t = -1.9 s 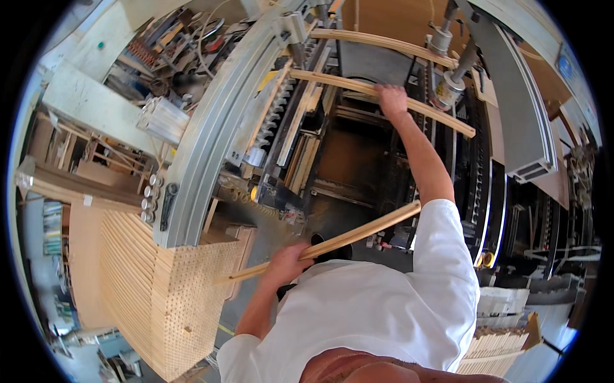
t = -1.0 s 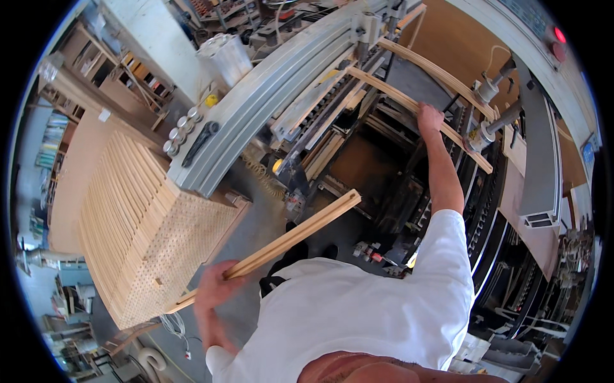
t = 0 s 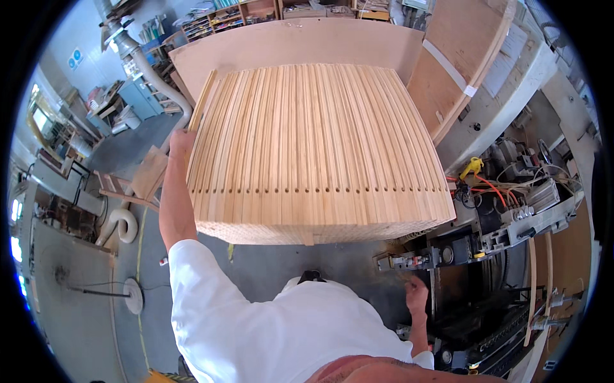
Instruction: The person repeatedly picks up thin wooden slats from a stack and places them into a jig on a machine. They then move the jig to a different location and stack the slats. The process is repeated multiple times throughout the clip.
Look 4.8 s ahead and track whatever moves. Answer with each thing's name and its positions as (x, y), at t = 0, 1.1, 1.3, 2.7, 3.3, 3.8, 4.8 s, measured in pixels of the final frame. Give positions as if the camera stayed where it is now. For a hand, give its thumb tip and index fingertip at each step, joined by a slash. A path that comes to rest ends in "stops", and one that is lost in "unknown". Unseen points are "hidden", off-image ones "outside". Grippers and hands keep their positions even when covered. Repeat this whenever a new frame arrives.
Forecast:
curved grooved wooden slat: (532, 292) (532, 292) (532, 292) (511, 311) (466, 324) (443, 303) (264, 142)
curved grooved wooden slat: hidden hidden outside (492, 369) (526, 296) (527, 291) (531, 295)
left hand: (194, 131)/(190, 133) (466, 243)/(469, 233) (452, 323)/(457, 318) (501, 314)/(507, 312) (449, 321)/(453, 314) (423, 308)/(427, 299) (237, 203)/(238, 198)
right hand: (407, 284)/(411, 279) outside outside (489, 378)/(498, 373) (525, 293)/(526, 290) (525, 286)/(527, 284) (525, 274)/(527, 272)

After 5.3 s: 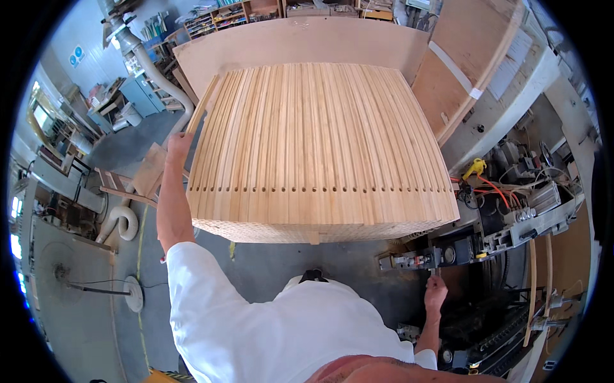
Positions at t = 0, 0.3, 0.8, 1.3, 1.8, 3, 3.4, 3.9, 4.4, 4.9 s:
left hand: (192, 134)/(189, 137) (203, 124)/(200, 129) (208, 128)/(218, 128) (363, 122)/(364, 107) outside outside outside outside outside outside
right hand: (432, 280)/(432, 278) (418, 298)/(418, 296) (391, 315)/(390, 318) (390, 355)/(402, 352) outside outside outside outside outside outside

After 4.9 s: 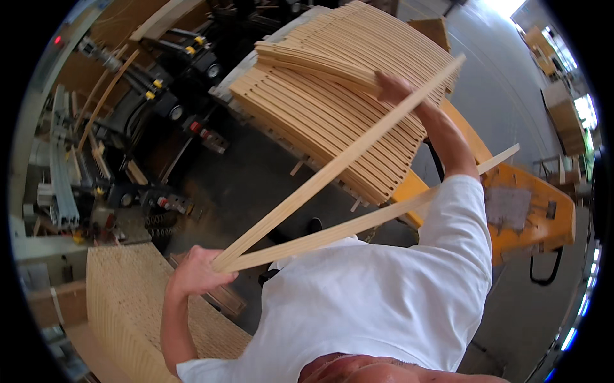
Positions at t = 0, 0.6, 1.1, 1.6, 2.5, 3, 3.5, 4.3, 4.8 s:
thin flat wooden spacer strip: (345, 158) (262, 179) (133, 270) outside outside outside outside (115, 357) (115, 357)
thin flat wooden spacer strip: (374, 218) (354, 142) (231, 124) (153, 305) (170, 349) (180, 352) (106, 311) stops
left hand: (233, 276)/(230, 267) (243, 258)/(232, 246) (212, 307)/(210, 295) outside outside outside outside outside (257, 308)/(261, 310)
right hand: (382, 96)/(379, 80) (437, 48)/(429, 25) (170, 292)/(152, 267) (197, 370)/(198, 368) outside outside (251, 331)/(250, 325) (270, 245)/(271, 241) (316, 87)/(318, 80)

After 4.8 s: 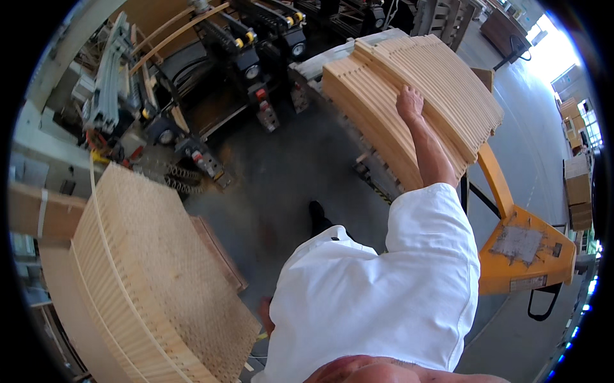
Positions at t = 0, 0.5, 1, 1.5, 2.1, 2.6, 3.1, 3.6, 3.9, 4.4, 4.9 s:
curved grooved wooden slat: (176, 34) (176, 34) (176, 34) (180, 34) (200, 80) (198, 153) (201, 157) (127, 215) (94, 236) (93, 219) (101, 220)
curved grooved wooden slat: (419, 101) (421, 101) (428, 104) (315, 31) (190, 36) (184, 35) (182, 37) (180, 37) (180, 32) stops
left hand: (267, 290)/(269, 293) (252, 189)/(253, 190) (215, 86)/(216, 88) (185, 40)/(180, 37) (205, 97)/(201, 97) (210, 163)/(205, 167) (216, 173)/(210, 176) (176, 203)/(174, 213) (85, 233)/(93, 246) (83, 224)/(89, 233) (83, 237)/(88, 238)
right hand: (401, 95)/(404, 89) (421, 100)/(423, 97) (428, 104)/(431, 101) (313, 28)/(305, 19) (189, 39)/(182, 39) (182, 39)/(180, 38) (178, 41)/(176, 40) (178, 38)/(177, 37) (163, 59)/(161, 57) (234, 93)/(232, 90) (268, 112)/(267, 108)

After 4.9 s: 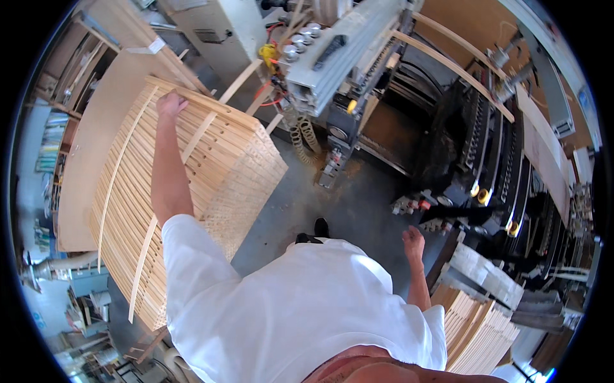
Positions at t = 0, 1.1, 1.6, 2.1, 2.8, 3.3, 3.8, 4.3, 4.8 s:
curved grooved wooden slat: (459, 70) (459, 70) (459, 70) (450, 107) (401, 175) (380, 174) (307, 130) (154, 185) (191, 119)
curved grooved wooden slat: hidden (459, 347) (488, 278) (498, 169) (458, 77) (449, 70) (450, 71) (455, 69) (455, 69)
left hand: (172, 91)/(176, 94) (411, 214)/(411, 209) (447, 93)/(449, 78) (451, 119)/(449, 110) (385, 192)/(380, 181) (372, 197)/(361, 187) (323, 207)/(308, 200) (138, 166)/(140, 167) (173, 94)/(172, 109)
right hand: (405, 232)/(409, 226) (459, 348)/(462, 348) (486, 287)/(494, 281) (499, 174)/(504, 166) (451, 73)/(452, 69) (441, 68)/(443, 65) (443, 67)/(444, 65) (431, 70)/(432, 66) (414, 164)/(415, 161)

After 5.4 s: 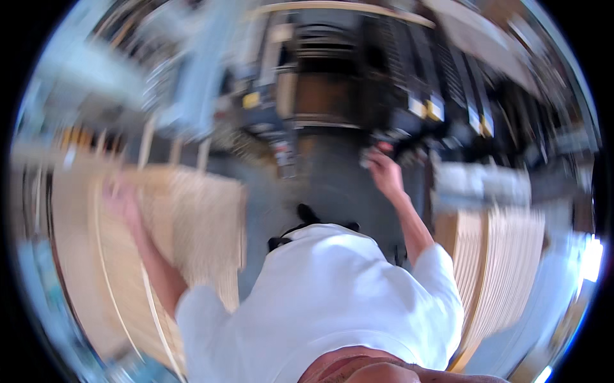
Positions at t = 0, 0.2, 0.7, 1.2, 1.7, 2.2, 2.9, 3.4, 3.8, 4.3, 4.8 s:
curved grooved wooden slat: (341, 7) (341, 7) (341, 7) (341, 7) (352, 6) (355, 93) (306, 149) (309, 135) (148, 200) (136, 235) (134, 186)
curved grooved wooden slat: hidden hidden (475, 282) (477, 279) (486, 180) (407, 47) (350, 6) (350, 7) (347, 6) (346, 1) (346, 1)
left hand: (124, 177)/(115, 179) (238, 175)/(236, 166) (375, 186)/(374, 183) (373, 119)/(371, 114) (355, 15)/(352, 2) (376, 103)/(375, 94) (309, 166)/(298, 156) (308, 168)/(290, 157) (216, 244)/(205, 242) (113, 226)/(121, 234) (111, 176)/(110, 186)
right hand: (370, 164)/(369, 159) (410, 182)/(413, 173) (473, 281)/(477, 281) (475, 281)/(481, 278) (483, 184)/(489, 166) (405, 49)/(395, 37) (339, 9)/(340, 5) (335, 8)/(336, 5) (335, 8)/(336, 2) (315, 66)/(313, 59) (346, 138)/(346, 130)

